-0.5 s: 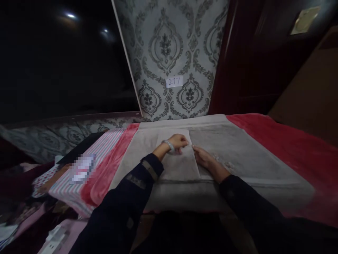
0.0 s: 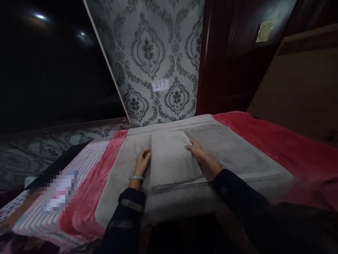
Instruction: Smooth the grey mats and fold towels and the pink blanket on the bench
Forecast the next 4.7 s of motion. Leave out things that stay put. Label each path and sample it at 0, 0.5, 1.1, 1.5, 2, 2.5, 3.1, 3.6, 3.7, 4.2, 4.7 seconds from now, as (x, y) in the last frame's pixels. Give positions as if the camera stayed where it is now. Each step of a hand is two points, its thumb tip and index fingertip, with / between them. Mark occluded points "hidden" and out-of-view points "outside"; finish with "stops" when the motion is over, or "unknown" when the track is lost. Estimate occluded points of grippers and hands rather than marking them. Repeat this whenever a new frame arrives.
grey plush towel: (198, 154) (199, 155) (199, 155) (197, 155) (199, 154) (197, 155) (196, 157) (196, 157) (196, 157) (196, 157) (193, 160)
left hand: (150, 154)/(150, 151) (155, 156)/(153, 151) (156, 157)/(156, 151) (157, 158)/(157, 151) (159, 159)/(158, 151) (163, 160)/(162, 154) (189, 188)/(188, 167) (183, 185)/(183, 169) (176, 184)/(175, 168) (170, 188)/(170, 171) (156, 167)/(154, 166)
right hand: (184, 150)/(181, 143) (190, 156)/(186, 149) (193, 159)/(190, 151) (188, 147)/(187, 145) (191, 152)/(193, 151) (194, 157)/(191, 148) (177, 143)/(175, 137) (165, 150)/(160, 143) (158, 159)/(151, 153) (161, 140)/(159, 135) (171, 138)/(171, 134)

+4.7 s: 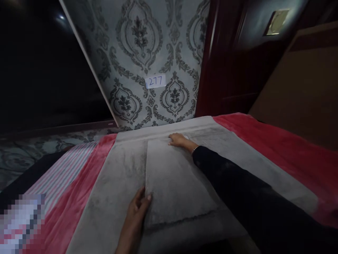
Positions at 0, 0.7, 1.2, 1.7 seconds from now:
grey plush towel: (195, 173) (171, 178) (163, 182) (164, 185)
left hand: (150, 192)/(148, 184) (122, 209)/(123, 192) (100, 223)/(99, 209) (143, 223)/(139, 197)
right hand: (169, 144)/(168, 139) (158, 118)/(160, 114) (143, 156)/(142, 148) (125, 167)/(122, 160)

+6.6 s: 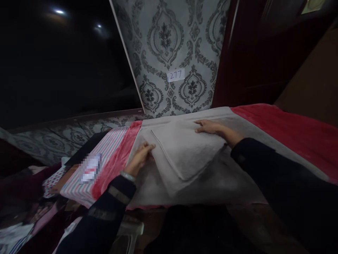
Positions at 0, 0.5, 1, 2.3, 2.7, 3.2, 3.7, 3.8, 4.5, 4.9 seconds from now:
grey plush towel: (185, 154) (196, 156) stops
left hand: (160, 151)/(158, 152) (178, 137)/(177, 129) (169, 138)/(167, 133) (179, 134)/(178, 129) (178, 134)/(176, 129) (169, 140)/(169, 135) (167, 137)/(168, 135) (177, 131)/(179, 127) (188, 133)/(186, 128) (193, 136)/(189, 130)
right hand: (196, 133)/(191, 127) (180, 146)/(179, 136) (182, 170)/(181, 156) (184, 154)/(183, 143) (205, 161)/(203, 149) (200, 180)/(191, 165) (198, 169)/(197, 169) (191, 147)/(191, 141) (204, 155)/(204, 144) (217, 150)/(213, 138)

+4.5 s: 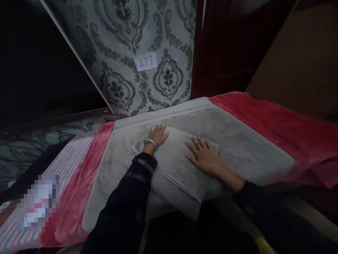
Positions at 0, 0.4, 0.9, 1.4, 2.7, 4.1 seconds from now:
left hand: (168, 132)/(166, 126) (173, 136)/(169, 129) (162, 138)/(160, 131) (147, 143)/(144, 135) (193, 143)/(194, 135) (130, 165)/(139, 151)
right hand: (186, 156)/(186, 143) (199, 149)/(194, 135) (192, 152)/(192, 141) (192, 152)/(192, 141) (187, 154)/(191, 142) (190, 207)/(182, 182)

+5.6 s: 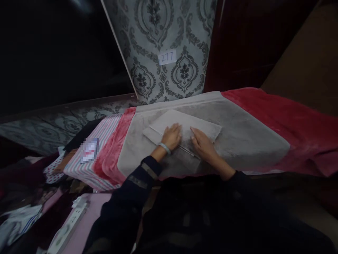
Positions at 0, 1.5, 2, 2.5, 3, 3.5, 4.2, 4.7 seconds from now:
left hand: (179, 135)/(180, 127) (158, 138)/(157, 130) (188, 127)/(190, 120) (171, 116)/(171, 112) (162, 121)/(162, 118) (174, 136)/(174, 128) (168, 142)/(168, 134) (153, 136)/(150, 129)
right hand: (193, 140)/(188, 132) (178, 155)/(181, 142) (189, 133)/(193, 124) (190, 135)/(193, 126) (191, 135)/(194, 126) (177, 146)/(180, 135) stops

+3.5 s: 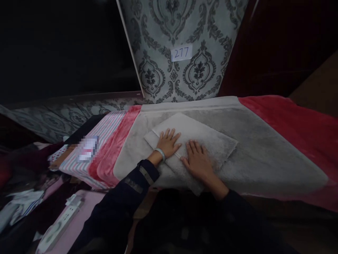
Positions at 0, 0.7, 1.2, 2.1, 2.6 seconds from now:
left hand: (180, 144)/(180, 134) (172, 151)/(173, 140) (156, 141)/(154, 133) (181, 139)/(182, 131) (188, 123)/(188, 118)
right hand: (182, 157)/(186, 144) (182, 156)/(185, 144) (182, 157)/(186, 145) (198, 143)/(202, 132) (199, 143)/(204, 134)

